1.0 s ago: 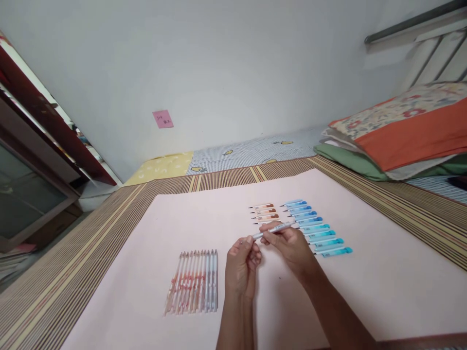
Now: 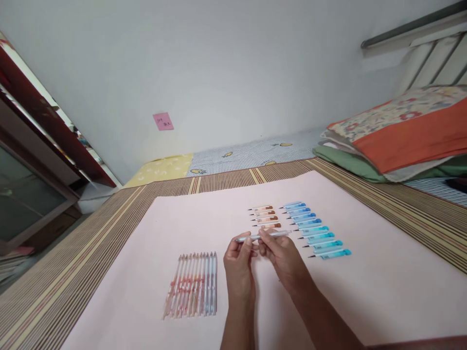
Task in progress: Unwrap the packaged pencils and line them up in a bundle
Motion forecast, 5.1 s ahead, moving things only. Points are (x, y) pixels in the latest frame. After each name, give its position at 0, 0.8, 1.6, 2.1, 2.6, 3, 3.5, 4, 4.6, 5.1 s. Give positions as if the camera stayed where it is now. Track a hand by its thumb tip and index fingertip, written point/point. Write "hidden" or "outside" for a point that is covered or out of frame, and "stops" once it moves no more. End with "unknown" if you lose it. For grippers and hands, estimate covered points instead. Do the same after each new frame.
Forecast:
translucent white pencil barrel: (269, 235) (258, 236) (253, 235) (262, 235) (264, 236) (267, 233) (273, 232) (282, 230) (283, 230) (292, 223)
pencil tip with thin white inner tube: (242, 239) (233, 239) (227, 237) (236, 240) (237, 241) (241, 239) (249, 240) (260, 239) (259, 239) (253, 232)
left hand: (250, 237)/(249, 235) (239, 235)/(238, 235) (233, 234)/(231, 234) (243, 236)/(241, 233) (244, 236)/(244, 241) (245, 237)/(243, 234) (254, 238)/(251, 236) (256, 237)/(258, 245) (253, 232)/(259, 237) (247, 236)/(247, 239)
right hand: (259, 231)/(261, 244) (277, 224)/(256, 229) (275, 226)/(252, 229) (260, 235)/(256, 233) (259, 235)/(258, 238) (264, 230)/(262, 236) (270, 226)/(270, 234) (276, 229)/(274, 230) (279, 229)/(278, 229) (288, 223)/(285, 221)

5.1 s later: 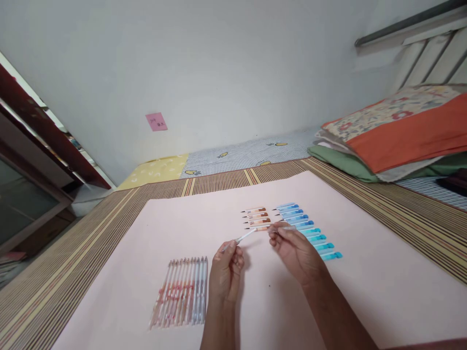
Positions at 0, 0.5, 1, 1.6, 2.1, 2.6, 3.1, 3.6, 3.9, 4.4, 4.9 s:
translucent white pencil barrel: (282, 228) (262, 236) (266, 231) (267, 233) (268, 235) (249, 246) (247, 253) (254, 238) (266, 236) (270, 236) (286, 226)
pencil tip with thin white inner tube: (243, 237) (238, 233) (235, 233) (238, 233) (236, 233) (233, 233) (230, 233) (235, 234) (235, 235) (236, 237) (249, 242)
left hand: (236, 242)/(237, 245) (230, 241)/(232, 242) (228, 241)/(229, 241) (229, 241)/(232, 242) (228, 241)/(230, 242) (228, 242)/(231, 239) (225, 242)/(228, 239) (231, 243)/(233, 240) (231, 245)/(232, 242) (232, 245)/(233, 246) (242, 248)/(242, 246)
right hand: (277, 228)/(275, 226) (260, 233)/(259, 233) (266, 229)/(266, 228) (266, 229)/(265, 224) (268, 230)/(268, 223) (247, 252)/(242, 239) (247, 256)/(237, 240) (249, 250)/(249, 226) (263, 237)/(262, 225) (268, 243)/(268, 246) (277, 226)/(285, 214)

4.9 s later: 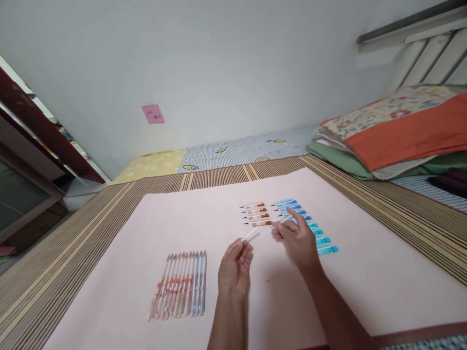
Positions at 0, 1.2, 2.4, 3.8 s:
translucent white pencil barrel: (285, 221) (259, 234) stops
pencil tip with thin white inner tube: (248, 236) (251, 248) (244, 257) (244, 257)
left hand: (241, 242)/(241, 240) (244, 253)/(245, 250) (239, 258)/(243, 257) (244, 255)/(242, 249)
right hand: (277, 220)/(285, 209) (272, 235)/(269, 235) (256, 237)/(255, 234) (252, 240)/(252, 238)

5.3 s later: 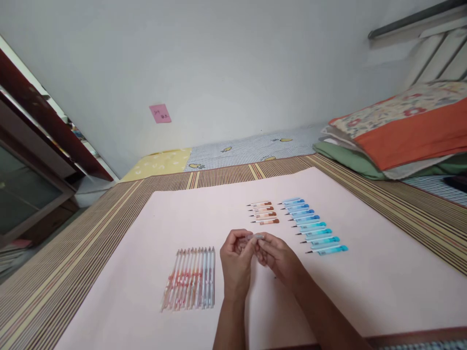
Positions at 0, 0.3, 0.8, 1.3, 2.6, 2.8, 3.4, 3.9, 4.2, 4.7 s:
translucent white pencil barrel: (258, 237) (257, 239) (262, 234) (256, 242) (260, 234) (248, 236) (214, 241) (226, 244) (229, 243) (261, 244)
left hand: (256, 238)/(251, 235) (258, 240)/(257, 235) (255, 243)/(250, 239) (247, 257)/(250, 257) (254, 244)/(250, 240) (249, 238)/(245, 236) (213, 230)/(216, 232) (222, 232)/(227, 232) (230, 233)/(233, 234) (263, 243)/(264, 244)
right hand: (257, 240)/(254, 242) (257, 240)/(251, 239) (265, 230)/(265, 230) (258, 243)/(255, 242) (263, 231)/(262, 228) (255, 234)/(253, 235) (251, 244)/(247, 247) (249, 244)/(248, 245) (247, 231)/(245, 232) (269, 231)/(271, 229)

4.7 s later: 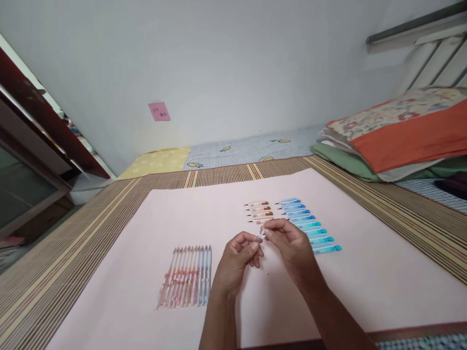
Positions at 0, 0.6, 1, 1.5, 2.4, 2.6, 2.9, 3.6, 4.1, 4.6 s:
translucent white pencil barrel: (257, 243) (257, 242) (252, 246) (245, 247) (246, 237) (248, 237) (278, 225) (287, 220) (284, 223) (284, 224)
pencil tip with thin white inner tube: (248, 249) (248, 249) (248, 249) (248, 249) (248, 249) (248, 249) (248, 249) (253, 230) (256, 233) (256, 234)
left hand: (259, 242)/(260, 243) (259, 240)/(260, 242) (252, 235)/(256, 235) (236, 229)/(240, 230) (237, 231)/(231, 234) (239, 231)/(234, 235) (243, 238)/(237, 232) (248, 240)/(248, 245) stops
right hand: (265, 230)/(267, 228) (264, 234)/(261, 234) (269, 232)/(263, 229) (254, 241)/(245, 248) (253, 239)/(254, 246) (253, 237)/(250, 241) (281, 224)/(279, 224) (298, 217)/(294, 217) (294, 218)/(290, 218) (293, 219)/(289, 218)

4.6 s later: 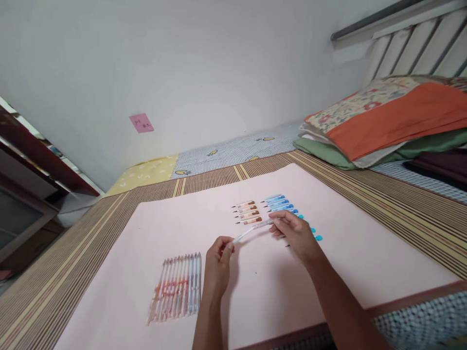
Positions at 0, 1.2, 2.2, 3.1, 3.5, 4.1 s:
translucent white pencil barrel: (266, 224) (258, 235) (257, 230) stops
pencil tip with thin white inner tube: (242, 236) (238, 246) (237, 247) (232, 244) (237, 240) (237, 240)
left hand: (232, 243)/(235, 247) (234, 241)/(240, 255) (248, 245)/(243, 241) (243, 242)/(239, 241) stops
right hand: (272, 218)/(270, 217) (269, 229)/(265, 227) (254, 225)/(258, 234) (252, 229)/(251, 230) (253, 223)/(263, 237) (254, 222)/(264, 238)

